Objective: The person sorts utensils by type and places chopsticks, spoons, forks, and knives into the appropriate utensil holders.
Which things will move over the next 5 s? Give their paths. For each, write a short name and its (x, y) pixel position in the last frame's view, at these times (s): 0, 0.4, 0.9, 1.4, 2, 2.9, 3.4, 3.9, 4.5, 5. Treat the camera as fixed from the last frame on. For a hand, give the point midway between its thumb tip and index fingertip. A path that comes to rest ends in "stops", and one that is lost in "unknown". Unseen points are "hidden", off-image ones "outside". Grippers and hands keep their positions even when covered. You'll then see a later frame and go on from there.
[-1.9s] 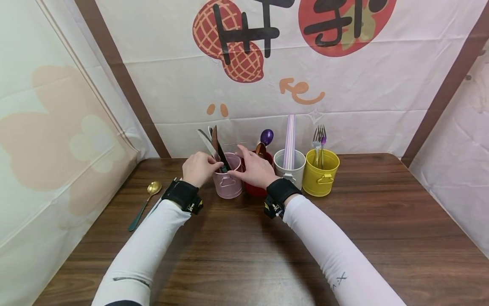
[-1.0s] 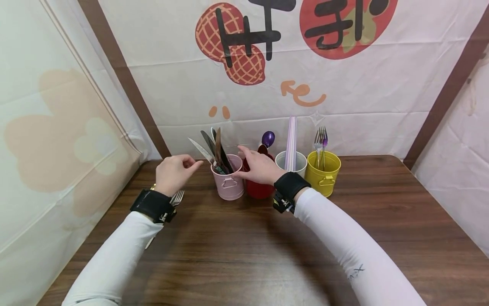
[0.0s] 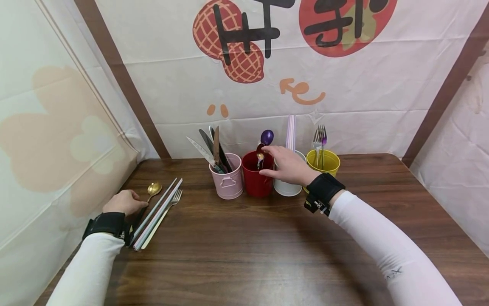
gold spoon with green handle: (147, 204) (146, 205) (148, 205) (146, 205) (129, 171) (188, 129) (234, 144) (245, 153) (253, 157) (256, 159)
left hand: (133, 202) (136, 207) (136, 208) (135, 209) (126, 172) (184, 132) (227, 146) (237, 156) (242, 163) (242, 163)

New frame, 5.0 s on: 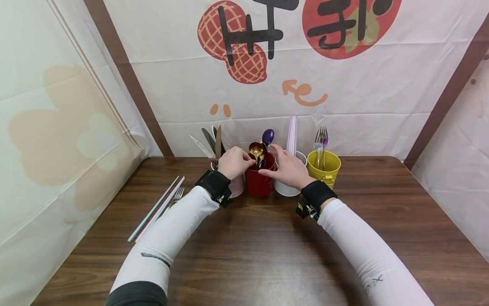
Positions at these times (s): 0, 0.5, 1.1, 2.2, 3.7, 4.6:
light blue straw: (154, 207) (154, 207) (154, 207) (157, 206) (168, 152) (222, 132)
left hand: (244, 162) (225, 165) (175, 168) (149, 201) (158, 149) (216, 136)
right hand: (255, 157) (255, 158) (256, 157) (256, 158) (281, 158) (284, 158)

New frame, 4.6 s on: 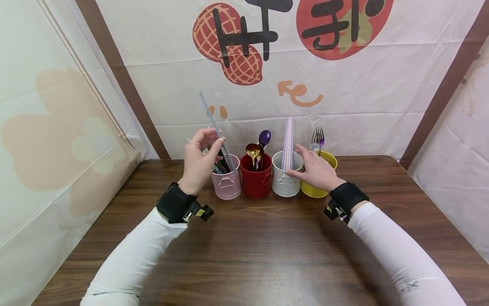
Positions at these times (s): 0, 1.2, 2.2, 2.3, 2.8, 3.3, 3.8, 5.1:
light blue straw: (217, 132) (271, 149) (288, 145) (288, 145) (288, 145) (288, 145) (288, 145) hidden
left hand: (212, 137) (262, 147) (254, 154) (249, 155) (190, 157) (151, 182) (149, 200) (145, 206)

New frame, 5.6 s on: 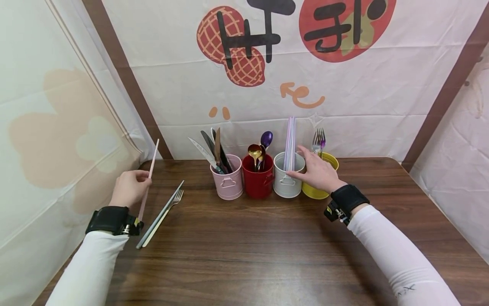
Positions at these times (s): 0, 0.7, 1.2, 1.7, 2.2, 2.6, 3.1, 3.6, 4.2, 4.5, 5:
pink straw: (149, 180) (193, 142) (233, 128) (259, 129) (271, 144) (275, 150) stops
left hand: (142, 176) (187, 147) (230, 135) (255, 134) (265, 149) (268, 157) (265, 157) (244, 164) (198, 174) (172, 176) (158, 194)

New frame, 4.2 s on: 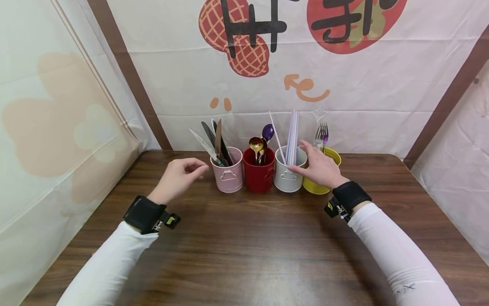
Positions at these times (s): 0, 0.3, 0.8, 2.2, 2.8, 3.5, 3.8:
light blue straw: (164, 206) (164, 206) (164, 206) (161, 193) (157, 166) (166, 126) (185, 112)
left hand: (198, 168) (172, 169) (157, 186) (150, 193) (146, 163) (159, 132) (182, 120)

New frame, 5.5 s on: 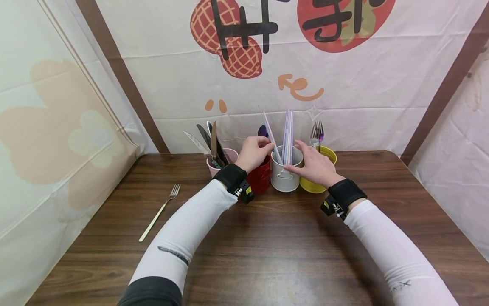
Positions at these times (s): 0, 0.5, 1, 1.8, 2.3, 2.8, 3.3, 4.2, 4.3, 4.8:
fork with cream handle: (160, 211) (160, 211) (160, 211) (160, 211) (160, 211) (160, 211) (158, 212) (156, 205) (155, 201) (155, 168)
left hand: (264, 145) (268, 153) (260, 156) (182, 160) (153, 173) (153, 203) (153, 211) (151, 206) (152, 201) (147, 171)
right hand: (279, 154) (279, 154) (279, 154) (279, 154) (279, 154) (279, 154) (281, 156) (311, 153) stops

